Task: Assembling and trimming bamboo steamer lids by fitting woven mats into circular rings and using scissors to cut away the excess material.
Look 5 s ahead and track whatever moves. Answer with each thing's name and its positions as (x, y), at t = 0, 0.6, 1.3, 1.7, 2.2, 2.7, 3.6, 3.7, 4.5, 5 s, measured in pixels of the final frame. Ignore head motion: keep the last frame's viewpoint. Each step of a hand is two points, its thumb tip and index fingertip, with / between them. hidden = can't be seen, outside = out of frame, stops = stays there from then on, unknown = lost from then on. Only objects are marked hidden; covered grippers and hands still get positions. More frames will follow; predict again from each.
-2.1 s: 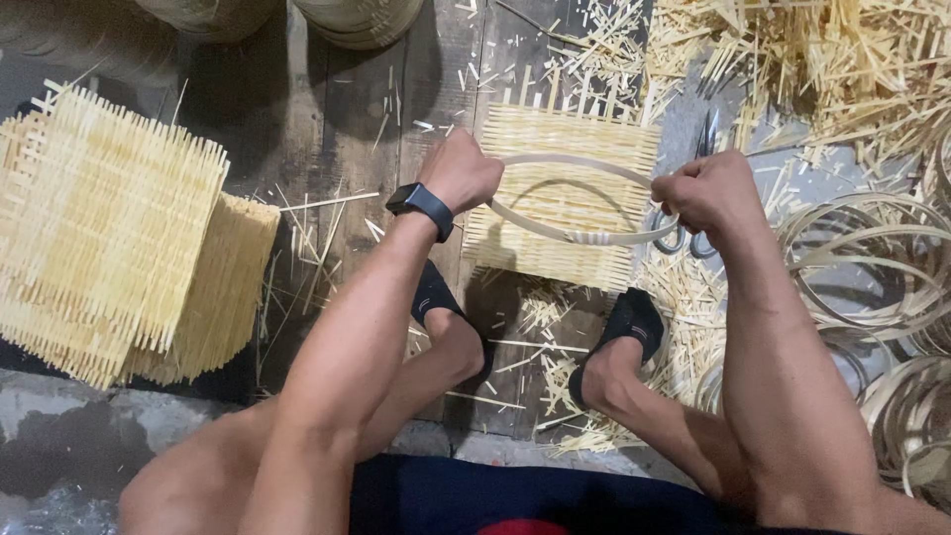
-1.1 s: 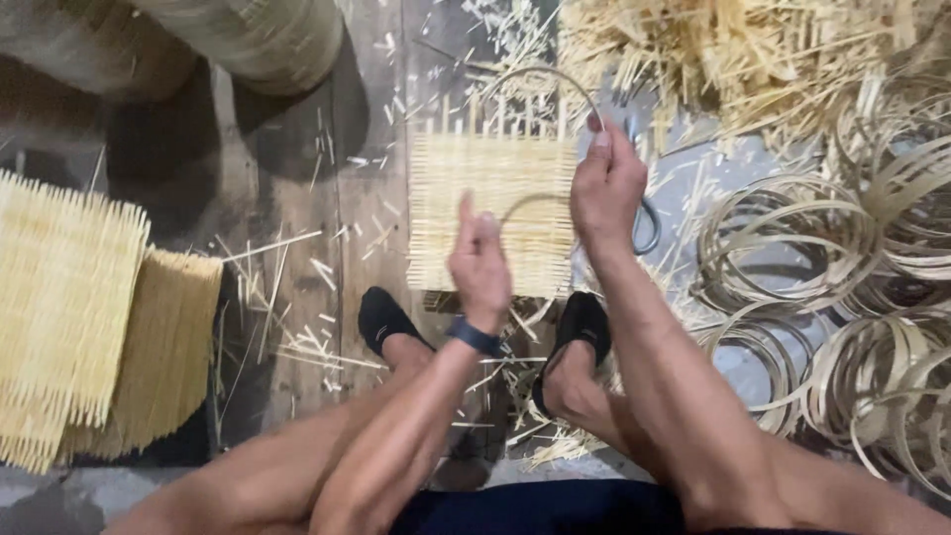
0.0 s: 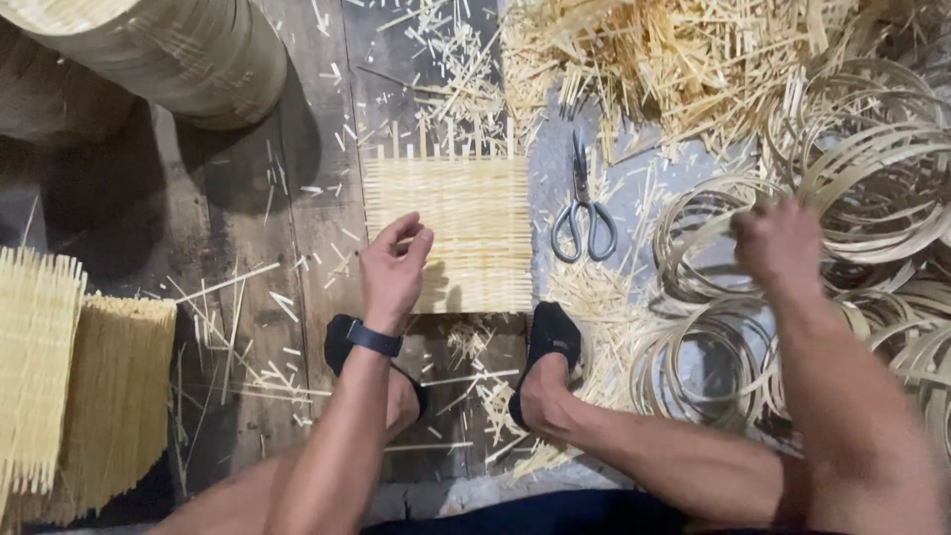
bamboo ring: (725, 238) (539, 214) (501, 164) (496, 181) (477, 239) (451, 234) (456, 240) (455, 240) (466, 250) (461, 234)
woven bamboo mat: (449, 233) (449, 233) (449, 233) (449, 233) (449, 233) (449, 233) (449, 233) (449, 233) (448, 239) (440, 197)
left hand: (428, 233)/(416, 214) (426, 175)/(456, 173) (419, 215)/(438, 222) (391, 202)/(357, 178) (378, 209)/(393, 231) (379, 236)/(375, 227) (388, 248)/(383, 236) (389, 248)/(382, 237) (413, 220)/(396, 200) (436, 178)/(443, 177)
right hand: (736, 227)/(735, 222) (615, 128)/(596, 149) (588, 135)/(570, 164) (598, 137)/(568, 153) (545, 163)/(562, 191) (515, 223)/(521, 216) (518, 226)/(524, 221) (519, 227)/(524, 222) (459, 284)/(475, 225) (435, 287)/(430, 241)

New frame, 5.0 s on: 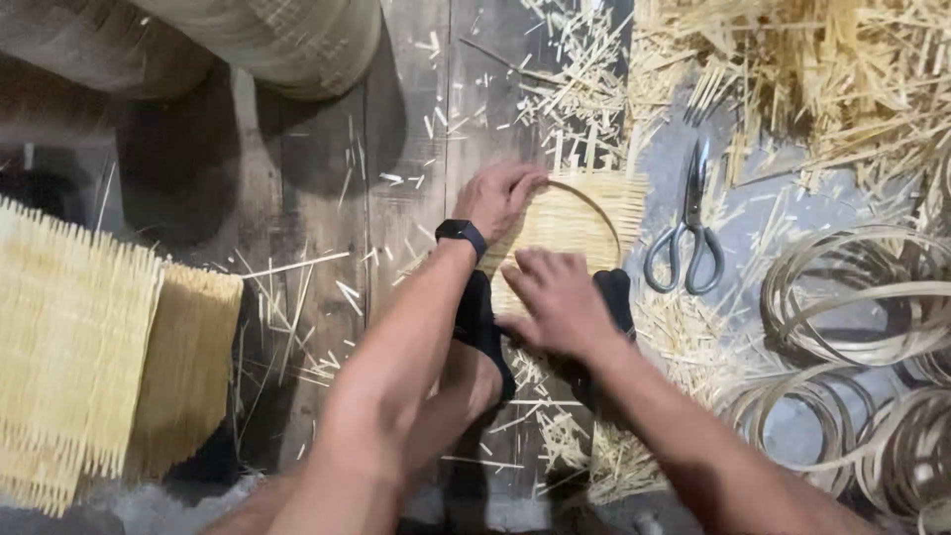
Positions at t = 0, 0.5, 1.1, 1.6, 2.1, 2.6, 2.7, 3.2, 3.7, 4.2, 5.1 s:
bamboo ring: (553, 245) (545, 244) (534, 244) (527, 238) (541, 211) (526, 267) (524, 261) (517, 248) (520, 243) (535, 257) (526, 253)
woven bamboo mat: (556, 238) (547, 242) (540, 240) (533, 236) (557, 243) (554, 291) (558, 286) (539, 253) (540, 248) (558, 261) (546, 257)
round wooden mold with block handle: hidden hidden hidden hidden (524, 262) (524, 267) (527, 259) (520, 248) (520, 243) (537, 257) (526, 253)
metal scissors: (689, 223) (689, 223) (689, 223) (689, 223) (689, 223) (662, 215) (654, 213) (677, 265) (629, 250) (616, 249) (613, 239)
left hand: (536, 175)/(543, 171) (548, 157)/(528, 175) (534, 159)/(505, 180) (504, 157)/(489, 175) (537, 171)/(522, 163) (510, 296)/(479, 255) (560, 271)/(496, 210) (527, 268)/(546, 200) (543, 263)/(486, 201) (562, 289)/(516, 202) (561, 280)/(483, 227)
right hand: (513, 299)/(517, 249) (572, 175)/(569, 174) (588, 163)/(585, 193) (584, 161)/(581, 195) (797, 232)/(820, 252) (643, 270)/(689, 242) (645, 271)/(673, 250) (639, 301)/(650, 297) (618, 282)/(634, 293) (639, 277)/(668, 272) (631, 254)/(664, 250)

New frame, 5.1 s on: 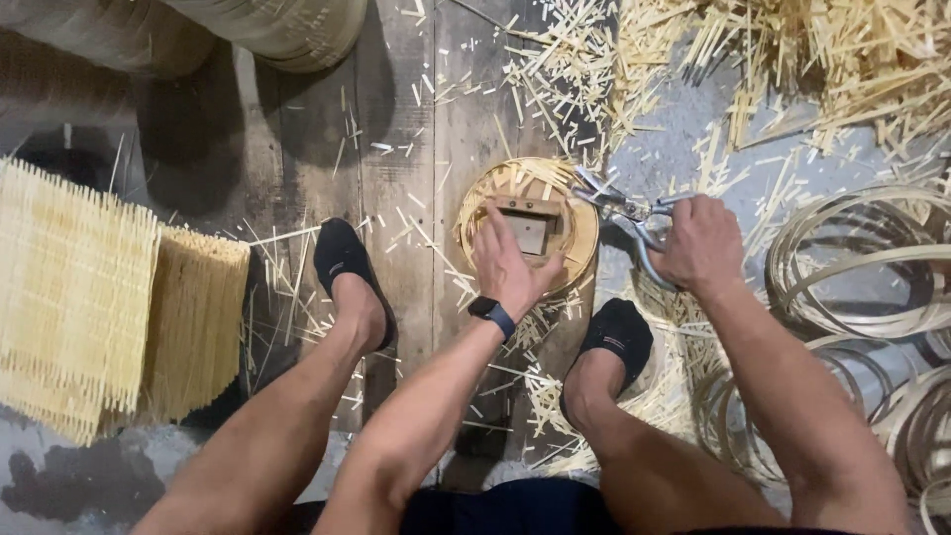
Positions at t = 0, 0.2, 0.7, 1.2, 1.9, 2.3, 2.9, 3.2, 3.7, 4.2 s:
bamboo ring: (528, 229) (537, 235) (535, 239) (525, 237) (530, 245) (530, 247) (529, 246) (530, 246) (536, 253) (528, 244)
woven bamboo mat: (528, 229) (537, 235) (535, 239) (525, 237) (530, 245) (530, 247) (529, 246) (530, 246) (536, 253) (528, 244)
round wooden mold with block handle: (528, 229) (538, 235) (537, 239) (527, 236) (533, 244) (533, 246) (530, 246) (531, 245) (537, 253) (531, 244)
metal scissors: (630, 214) (624, 218) (641, 228) (633, 210) (620, 222) (612, 225) (622, 222) (625, 220) (628, 217) (634, 234)
left hand: (562, 256)/(485, 204) (557, 266)/(503, 197) (534, 278)/(521, 192) (573, 251)/(486, 200) (550, 279)/(518, 195) (551, 287)/(529, 200) (567, 276)/(531, 194) (545, 297)/(548, 209) (550, 289)/(559, 211) (532, 266)/(545, 191)
right hand: (644, 229)/(682, 224) (643, 231)/(676, 219) (658, 232)/(682, 227) (646, 239)/(684, 224) (643, 246)/(672, 231) (624, 246)/(665, 230) (653, 232)/(675, 222) (662, 238)/(680, 227) (643, 238)/(688, 224) (655, 245)/(669, 238)

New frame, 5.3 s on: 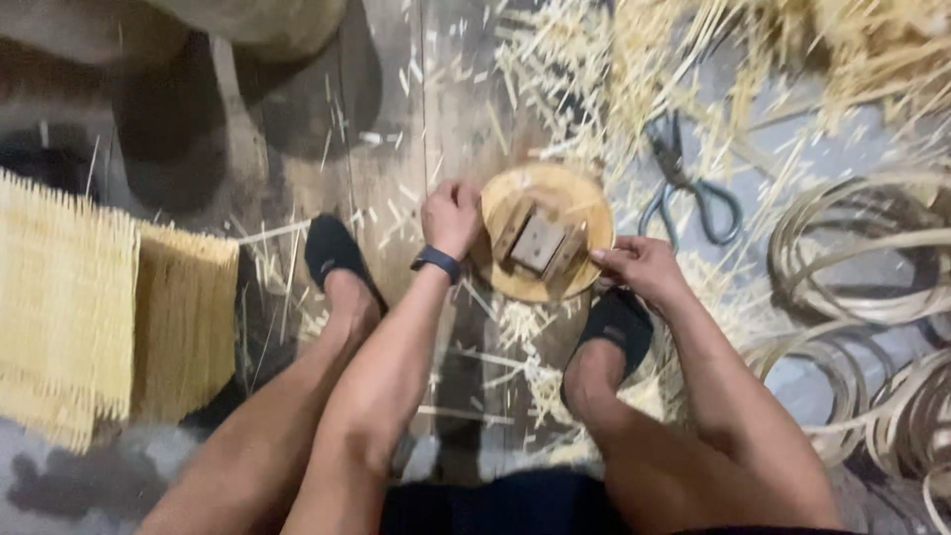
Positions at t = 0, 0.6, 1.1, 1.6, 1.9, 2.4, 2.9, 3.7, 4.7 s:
bamboo ring: (542, 232) (552, 232) (548, 225) (586, 205) (579, 211) (503, 194) (471, 218) (523, 224) outside
woven bamboo mat: (542, 232) (552, 232) (548, 225) (585, 198) (579, 205) (503, 194) (471, 218) (523, 224) outside
round wooden mold with block handle: (541, 236) (551, 229) (551, 227) (588, 220) (585, 221) (606, 251) (584, 242) hidden (509, 213)
left hand: (469, 185)/(467, 187) (477, 229)/(494, 226) (502, 262)/(507, 247) (549, 189)/(558, 169) (553, 177)/(557, 163) (446, 153)/(456, 146) (385, 161)/(390, 163) (473, 164)/(454, 142) outside
right hand: (597, 254)/(599, 254) (612, 262)/(597, 266) (593, 265)/(587, 275) (569, 234)/(610, 203) (571, 232)/(614, 206) (634, 286)/(627, 227) (648, 246)/(624, 226) (605, 249)/(599, 235) (604, 294)/(605, 287)

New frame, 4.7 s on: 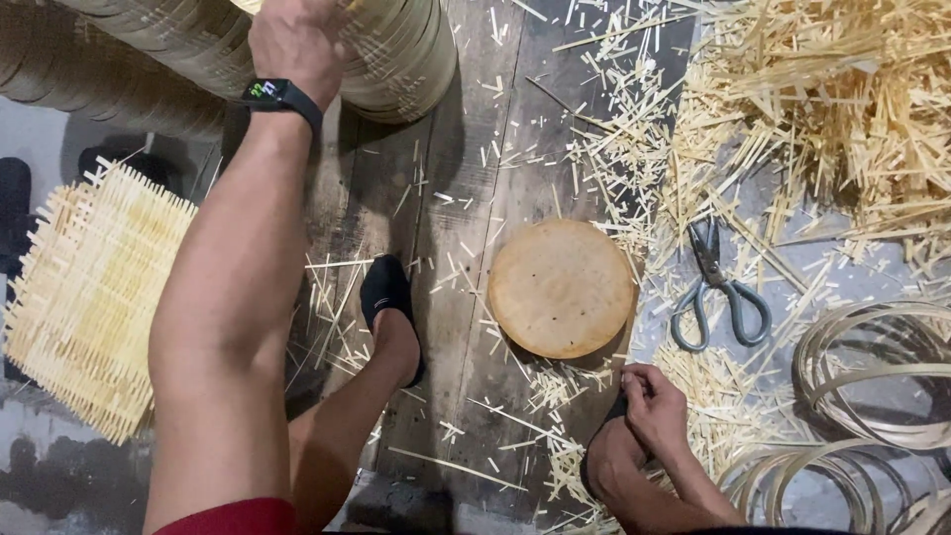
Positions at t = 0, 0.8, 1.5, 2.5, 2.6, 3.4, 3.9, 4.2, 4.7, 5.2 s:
woven bamboo mat: (116, 294) (116, 294) (155, 264) (571, 296) (572, 289) (564, 287) stops
bamboo ring: hidden hidden hidden hidden hidden hidden outside (950, 391) outside outside
left hand: (335, 24)/(335, 5) (271, 222)/(203, 137) (297, 272)/(271, 209) (578, 382)/(580, 344) (515, 294)/(489, 259) (540, 344)/(577, 305) (549, 361)/(581, 312) stops
right hand: (628, 377)/(628, 370) (625, 375)/(624, 366) (625, 361)/(624, 355) (631, 312)/(637, 309) (631, 311)/(637, 309) (626, 311)/(639, 304) (812, 357)/(847, 355) (848, 402)/(875, 414) (880, 387)/(887, 381) (879, 388)/(902, 399)

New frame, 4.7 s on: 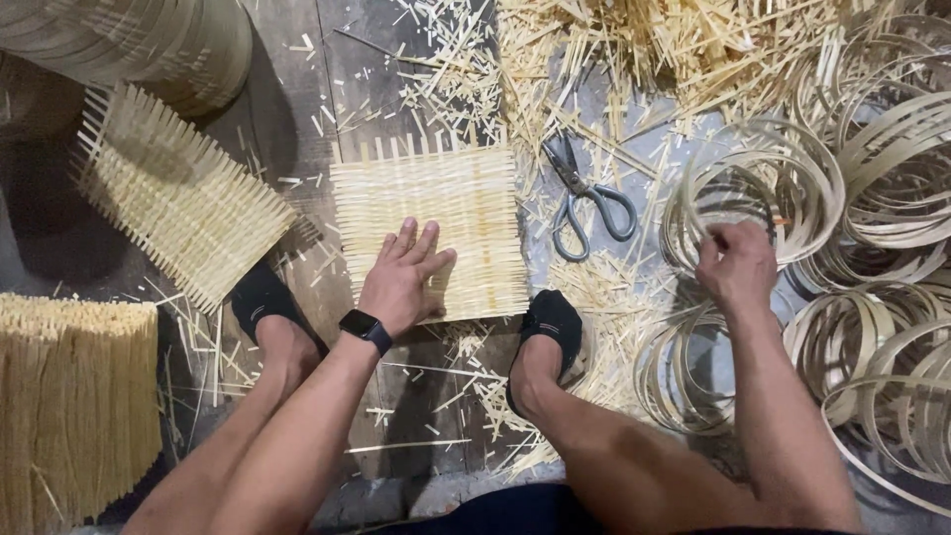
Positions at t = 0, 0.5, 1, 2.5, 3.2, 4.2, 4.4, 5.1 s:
bamboo ring: (761, 196) (751, 159) (543, 156) (504, 311) (459, 245) (426, 223) (434, 242) (437, 242)
left hand: (440, 311)/(453, 254) (437, 312)/(448, 252) (394, 164)/(440, 148) (377, 172)/(419, 247) (349, 170)/(356, 203) (334, 217)/(335, 216) (357, 241)/(351, 234) (366, 246)/(356, 237)
right hand: (710, 238)/(713, 231) (702, 236)/(719, 238) (647, 194)/(637, 198) (430, 241)/(411, 232) (541, 141)/(543, 186) (496, 203)/(500, 192) (493, 219)/(498, 204) (499, 220)/(506, 209)

